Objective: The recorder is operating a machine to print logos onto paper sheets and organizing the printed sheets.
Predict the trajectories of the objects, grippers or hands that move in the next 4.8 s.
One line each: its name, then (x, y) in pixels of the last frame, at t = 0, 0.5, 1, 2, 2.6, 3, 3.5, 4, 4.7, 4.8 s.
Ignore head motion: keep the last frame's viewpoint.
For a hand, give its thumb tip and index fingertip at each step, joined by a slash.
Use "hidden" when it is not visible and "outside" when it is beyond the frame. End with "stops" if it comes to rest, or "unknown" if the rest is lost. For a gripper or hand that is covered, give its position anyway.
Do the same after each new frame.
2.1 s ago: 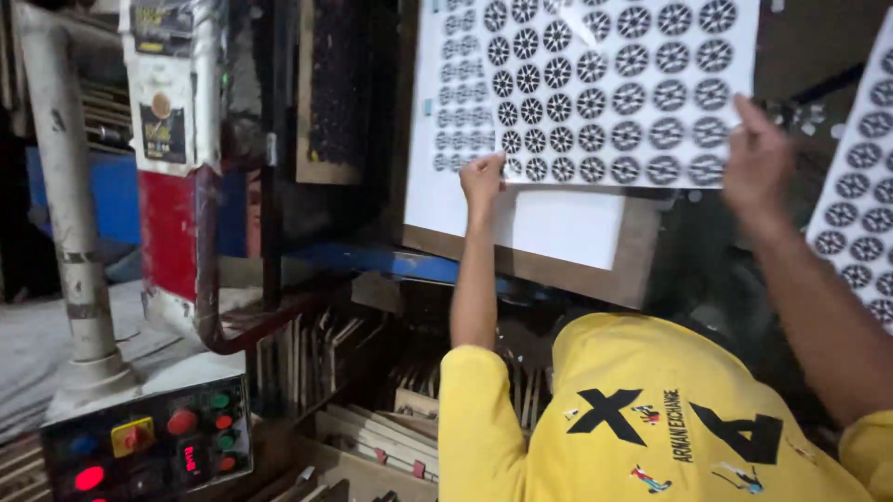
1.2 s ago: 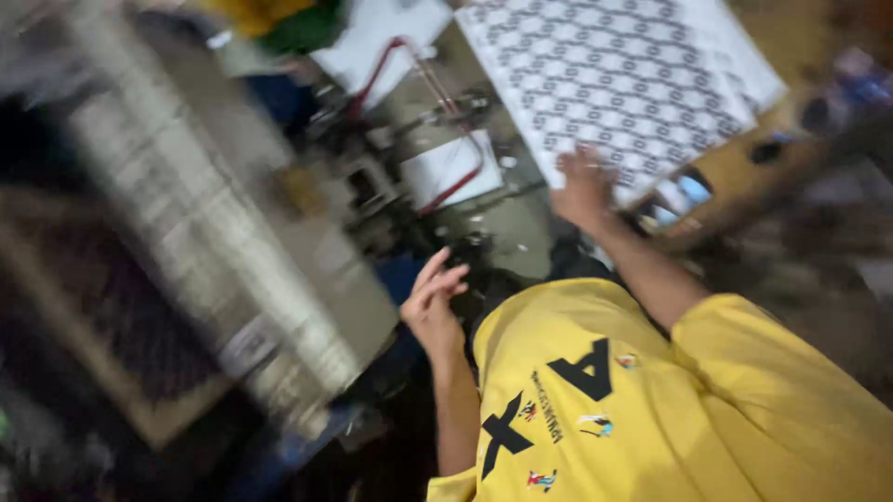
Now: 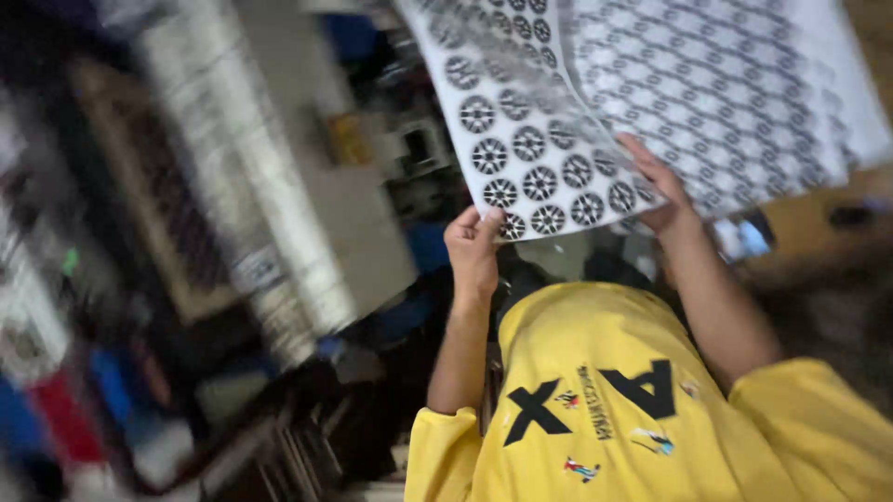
wheel-logo printed sheet: (523, 112) (310, 170) (261, 170) (261, 170) (261, 170) (261, 170) hidden hidden hidden hidden
wheel-logo printed sheet: (698, 98) (698, 98) (698, 98) (764, 91) (534, 143) (404, 120) (330, 123) hidden hidden hidden
wheel-logo printed sheet: hidden hidden hidden hidden (730, 123) (730, 123) (730, 123) (701, 97) (688, 102) (652, 102)
left hand: (493, 208)/(498, 200) (370, 197)/(370, 200) (320, 232)/(319, 229) (674, 188)/(669, 187) (450, 230)/(462, 233) (356, 189)/(359, 192) (307, 238)/(303, 234) (576, 253)/(577, 246) (651, 164)/(649, 145) (622, 172)/(621, 149)
right hand: (634, 161)/(620, 136) (497, 137)/(495, 105) (525, 167)/(512, 153) (738, 182)/(779, 145) (661, 154)/(648, 127) (479, 127)/(481, 90) (529, 159)/(514, 136) (628, 214)/(638, 170) (784, 195)/(807, 168) (743, 201)/(746, 173)

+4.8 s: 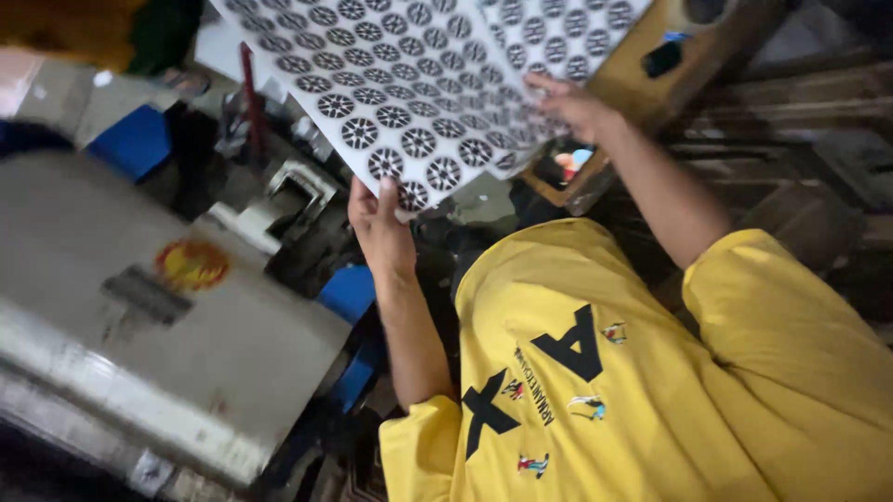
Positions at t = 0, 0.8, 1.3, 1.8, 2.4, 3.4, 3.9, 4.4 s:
wheel-logo printed sheet: (391, 91) (227, 245) (105, 274) hidden hidden hidden hidden hidden
wheel-logo printed sheet: (565, 35) (565, 35) (565, 35) (459, 20) (442, 43) (235, 227) hidden hidden
wheel-logo printed sheet: hidden hidden hidden hidden hidden (487, 51) (487, 51) (456, 13)
left hand: (389, 179)/(380, 159) (255, 298)/(261, 300) (273, 355)/(280, 347) (482, 208)/(482, 202) (462, 144)/(465, 138) (256, 323)/(264, 321) (301, 333)/(307, 321) (494, 171)/(491, 167)
right hand: (536, 100)/(524, 74) (300, 201)/(278, 185) (449, 136)/(432, 114) (487, 162)/(473, 129) (574, 47)/(578, 4) (286, 227)/(273, 219) (441, 158)/(428, 125) (477, 143)/(466, 112)

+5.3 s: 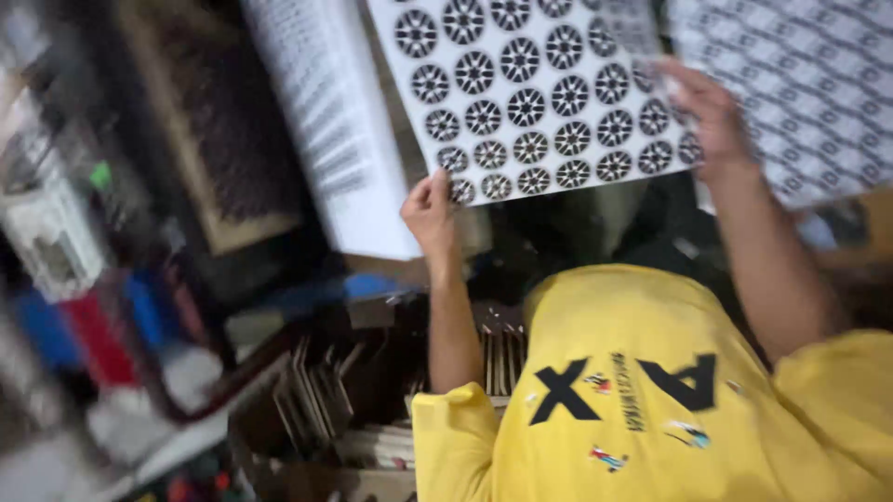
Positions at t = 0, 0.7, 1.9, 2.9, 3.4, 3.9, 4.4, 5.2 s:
wheel-logo printed sheet: (537, 84) (212, 92) (212, 92) (212, 92) hidden hidden hidden hidden
wheel-logo printed sheet: (795, 91) (795, 91) (813, 48) (402, 64) (291, 89) stops
wheel-logo printed sheet: hidden hidden hidden (781, 60) (781, 60) (781, 60) (833, 16) outside
left hand: (442, 174)/(449, 175) (353, 187)/(353, 191) (728, 154)/(727, 144) (369, 147)/(374, 152) (404, 211)/(412, 200) (695, 195)/(690, 198) (749, 133)/(749, 131) (392, 128)/(395, 133)
right hand: (675, 95)/(663, 64) (510, 123)/(499, 99) (885, 160)/outside (506, 91)/(507, 49) (667, 115)/(678, 79) (708, 169)/(722, 113) (873, 134)/outside (547, 48)/(547, 13)

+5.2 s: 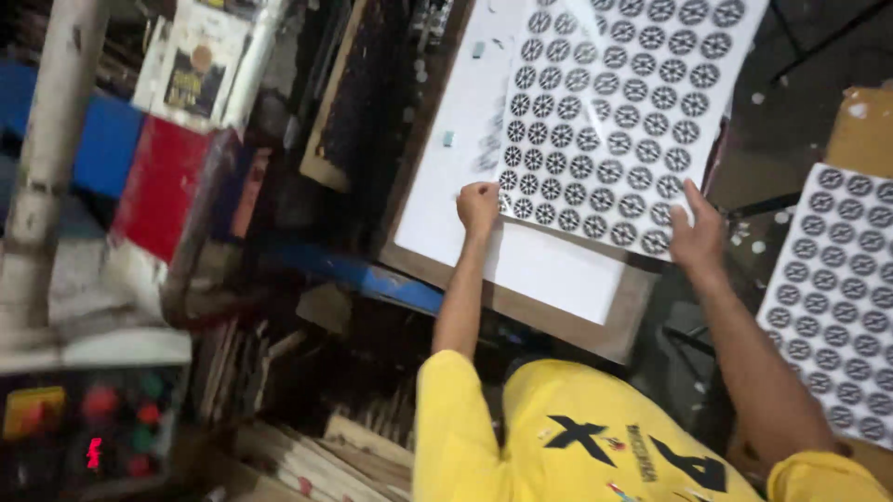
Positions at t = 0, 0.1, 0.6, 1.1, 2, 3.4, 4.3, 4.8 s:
wheel-logo printed sheet: (621, 112) (594, 114) (498, 101) hidden hidden hidden hidden hidden
wheel-logo printed sheet: (837, 300) (837, 300) (837, 300) (837, 300) (743, 238) hidden hidden (456, 147)
wheel-logo printed sheet: hidden hidden hidden hidden (789, 317) (789, 317) (817, 307) (630, 185)
left hand: (494, 185)/(491, 189) (478, 175)/(477, 182) (422, 198)/(417, 195) (687, 378)/(688, 373) (721, 293)/(721, 286) (638, 312)/(637, 306) (785, 369)/(788, 349) (510, 227)/(518, 238)
right hand: (675, 208)/(689, 184) (643, 201)/(658, 176) (671, 260)/(677, 239) (719, 369)/(753, 338) (804, 364)/(808, 337) unknown

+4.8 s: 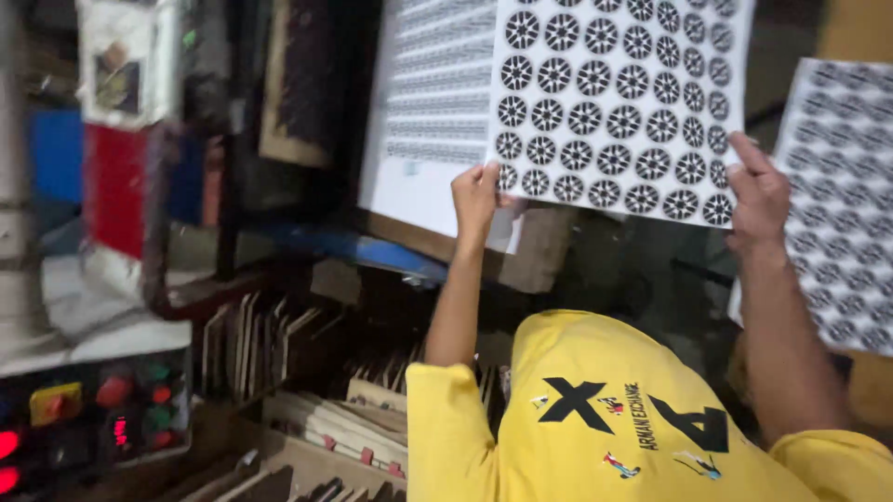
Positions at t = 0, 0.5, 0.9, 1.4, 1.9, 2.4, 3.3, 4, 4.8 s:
wheel-logo printed sheet: (621, 98) (512, 68) (477, 24) (477, 24) (477, 24) (477, 24) hidden hidden hidden
wheel-logo printed sheet: (837, 202) (837, 202) (837, 202) (833, 181) (831, 188) (645, 103) outside stops
wheel-logo printed sheet: hidden hidden hidden hidden hidden (833, 192) (833, 192) outside (770, 120)
left hand: (499, 161)/(509, 171) (421, 154)/(422, 160) (478, 181)/(483, 181) (697, 280)/(693, 272) (738, 239)/(743, 228) (516, 170)/(521, 174) (397, 171)/(402, 171) (686, 282)/(683, 277) (606, 179)/(611, 183)
right hand: (727, 171)/(728, 138) (589, 146)/(591, 121) (719, 247)/(759, 216) (728, 266)/(762, 228) (892, 310)/outside (738, 186)/(733, 156) (683, 213)/(695, 182) (704, 265)/(734, 236) (771, 215)/(751, 197)

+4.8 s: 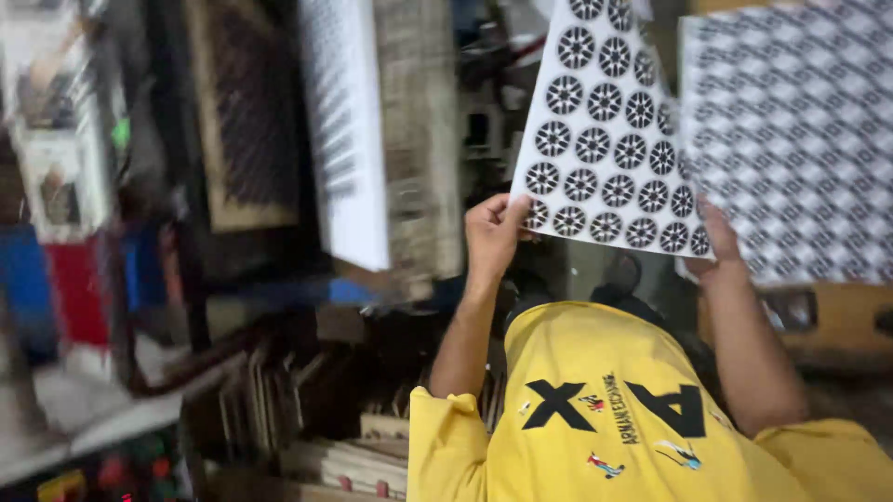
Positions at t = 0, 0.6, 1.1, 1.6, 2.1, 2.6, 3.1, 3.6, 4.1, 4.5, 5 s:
wheel-logo printed sheet: (607, 139) (351, 124) (242, 145) (242, 145) (242, 145) (242, 145) hidden hidden hidden hidden hidden
wheel-logo printed sheet: (795, 139) (795, 139) (795, 139) (795, 139) (809, 148) (550, 81) (433, 105) hidden hidden hidden (341, 106)
wheel-logo printed sheet: hidden hidden hidden hidden (779, 168) (779, 168) (779, 168) (779, 168) (739, 149) (712, 139) (548, 126)
left hand: (524, 201)/(532, 202) (376, 178)/(379, 186) (337, 250)/(353, 251) (670, 284)/(670, 286) (712, 215)/(704, 207) (461, 191)/(469, 192) (372, 178)/(375, 181) (406, 241)/(416, 237) (635, 278)/(636, 270) (672, 218)/(672, 218) (452, 191)/(460, 196)
right hand: (697, 193)/(677, 180) (500, 133)/(502, 109) (658, 195)/(673, 168) (680, 250)/(700, 211) (839, 260)/(858, 246) (667, 145)/(655, 122) (517, 155)/(516, 127) (665, 233)/(698, 201) (661, 246)/(671, 220) (797, 252)/(836, 235) (651, 176)/(647, 141)

